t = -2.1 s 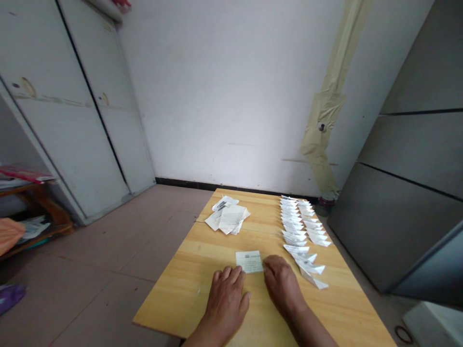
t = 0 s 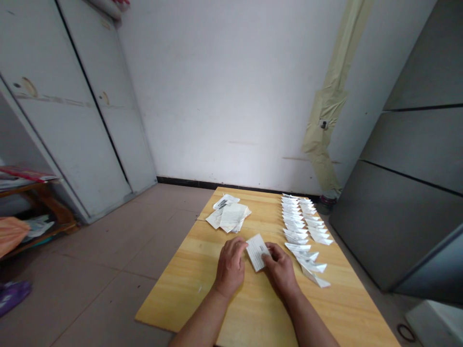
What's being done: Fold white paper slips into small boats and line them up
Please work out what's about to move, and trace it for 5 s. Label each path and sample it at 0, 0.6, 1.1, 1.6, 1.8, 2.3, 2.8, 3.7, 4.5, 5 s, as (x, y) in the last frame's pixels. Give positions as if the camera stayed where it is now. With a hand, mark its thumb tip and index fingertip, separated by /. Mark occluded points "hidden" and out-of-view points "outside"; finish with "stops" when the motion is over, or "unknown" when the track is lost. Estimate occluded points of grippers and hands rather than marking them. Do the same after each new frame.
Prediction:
white printed paper slip: (258, 253) (259, 254) (252, 252) (252, 257) (251, 258) (250, 259) (249, 257) (248, 257) (249, 258) (251, 258)
left hand: (236, 258)/(248, 245) (246, 254)/(252, 258) (241, 252)/(249, 257) (243, 264)/(250, 268) (243, 269)/(249, 275) (241, 266)/(245, 271) (238, 270)/(248, 260) (241, 276)/(250, 260) stops
right hand: (263, 254)/(261, 248) (263, 253)/(265, 239) (260, 267)/(251, 255) (262, 270)/(255, 270) (261, 270)/(255, 271) (259, 262)/(254, 255) (260, 255)/(255, 246) (256, 256)/(253, 253) (258, 255)/(253, 251) (262, 254)/(260, 256)

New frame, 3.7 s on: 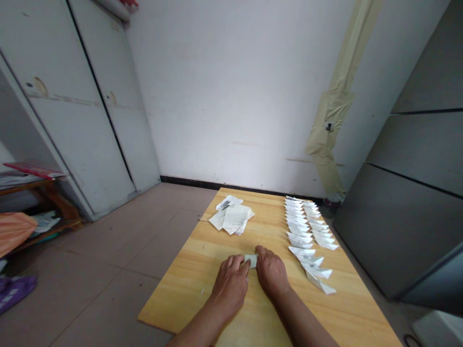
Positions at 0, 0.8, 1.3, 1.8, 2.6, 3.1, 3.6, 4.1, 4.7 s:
left hand: (244, 279)/(253, 263) (244, 278)/(253, 262) (246, 279)/(253, 263) (245, 279)/(252, 262) (248, 280)/(256, 272) (247, 281)/(251, 277) (247, 281)/(250, 277) (238, 282)/(243, 276) (244, 266)/(248, 257)
right hand: (260, 259)/(256, 255) (261, 258)/(257, 254) (266, 257)/(263, 259) (255, 267)/(254, 277) (264, 267)/(264, 279) (268, 266)/(266, 278) (255, 276)/(252, 280) stops

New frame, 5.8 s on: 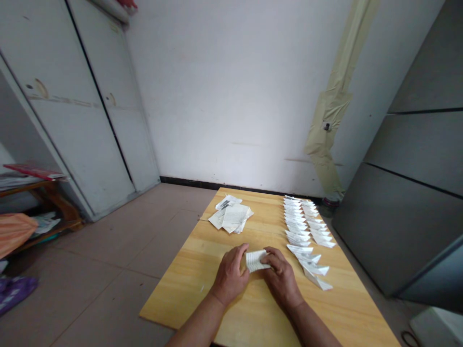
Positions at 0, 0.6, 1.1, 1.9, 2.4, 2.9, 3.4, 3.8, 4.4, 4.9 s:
left hand: (240, 268)/(249, 247) (244, 268)/(253, 249) (245, 268)/(253, 248) (242, 266)/(252, 262) (244, 270)/(249, 278) (244, 274)/(248, 282) (243, 276)/(247, 284) (244, 278)/(249, 281) (248, 278)/(251, 284) (248, 277)/(254, 278)
right hand: (266, 267)/(261, 266) (262, 266)/(258, 269) (265, 267)/(261, 271) (260, 274)/(254, 274) (259, 270)/(257, 276) (263, 264)/(261, 268) stops

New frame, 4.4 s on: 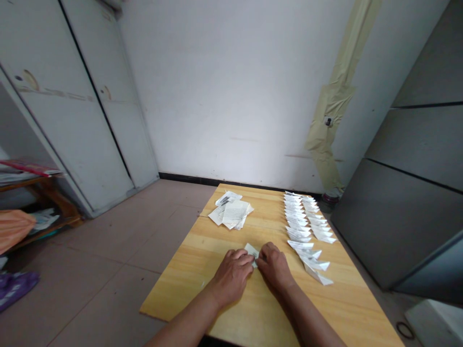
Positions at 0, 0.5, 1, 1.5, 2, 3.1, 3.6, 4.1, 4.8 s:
left hand: (248, 273)/(252, 279) (249, 273)/(255, 273) (246, 272)/(255, 273) (245, 273)/(253, 275) (252, 273)/(255, 277) (245, 266)/(251, 264) (249, 268)/(255, 268) (252, 273)/(253, 277) (248, 265)/(248, 270)
right hand: (262, 258)/(260, 261) (263, 259)/(261, 262) (264, 262)/(262, 259) (271, 265)/(264, 257) (268, 259)/(260, 257) (271, 267)/(258, 256) (271, 267)/(258, 257) (268, 272)/(258, 268) (260, 265)/(259, 270)

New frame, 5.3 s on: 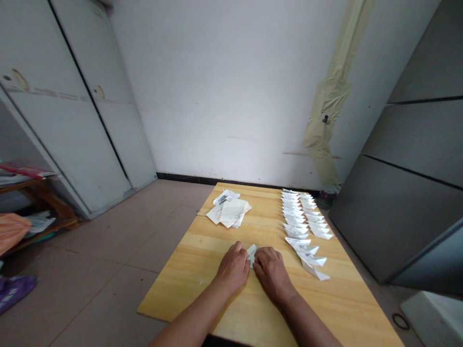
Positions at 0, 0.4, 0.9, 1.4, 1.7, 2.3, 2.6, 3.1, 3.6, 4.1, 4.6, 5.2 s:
left hand: (245, 259)/(246, 264) (245, 259)/(247, 263) (245, 260)/(247, 262) (245, 259)/(247, 262) (245, 259)/(247, 262) (244, 258)/(247, 260) (244, 258)/(245, 259) (239, 259)/(243, 262) (246, 283)/(255, 271) (236, 278)/(243, 267) (244, 275)/(256, 263) (244, 277)/(256, 264)
right hand: (257, 261)/(255, 265) (257, 261)/(254, 264) (257, 261)/(254, 264) (257, 260)/(255, 264) (257, 260)/(255, 265) (257, 260)/(255, 265) (258, 259)/(255, 264) (258, 261)/(255, 265) (257, 261)/(255, 265) (259, 261)/(255, 265) (258, 260)/(255, 265) (265, 268)/(256, 264)

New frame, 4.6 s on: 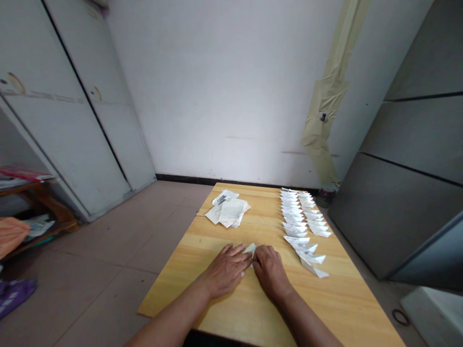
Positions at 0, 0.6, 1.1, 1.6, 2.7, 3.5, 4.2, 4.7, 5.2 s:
white printed paper slip: (250, 252) (252, 254) (251, 253) (251, 261) (258, 254) stops
left hand: (243, 274)/(255, 262) (244, 276)/(255, 263) (251, 277)/(256, 262) (246, 263)/(254, 265) (251, 260)/(256, 256) (252, 259)/(255, 257) (249, 250)/(252, 254) (248, 250)/(252, 250) (246, 250)/(253, 247)
right hand: (258, 259)/(255, 264) (264, 267)/(256, 263) (266, 266)/(256, 261) (256, 259)/(254, 265) (270, 261)/(262, 256) (264, 253)/(260, 257) (264, 248)/(264, 254) (267, 246)/(268, 254) (267, 246)/(268, 253)

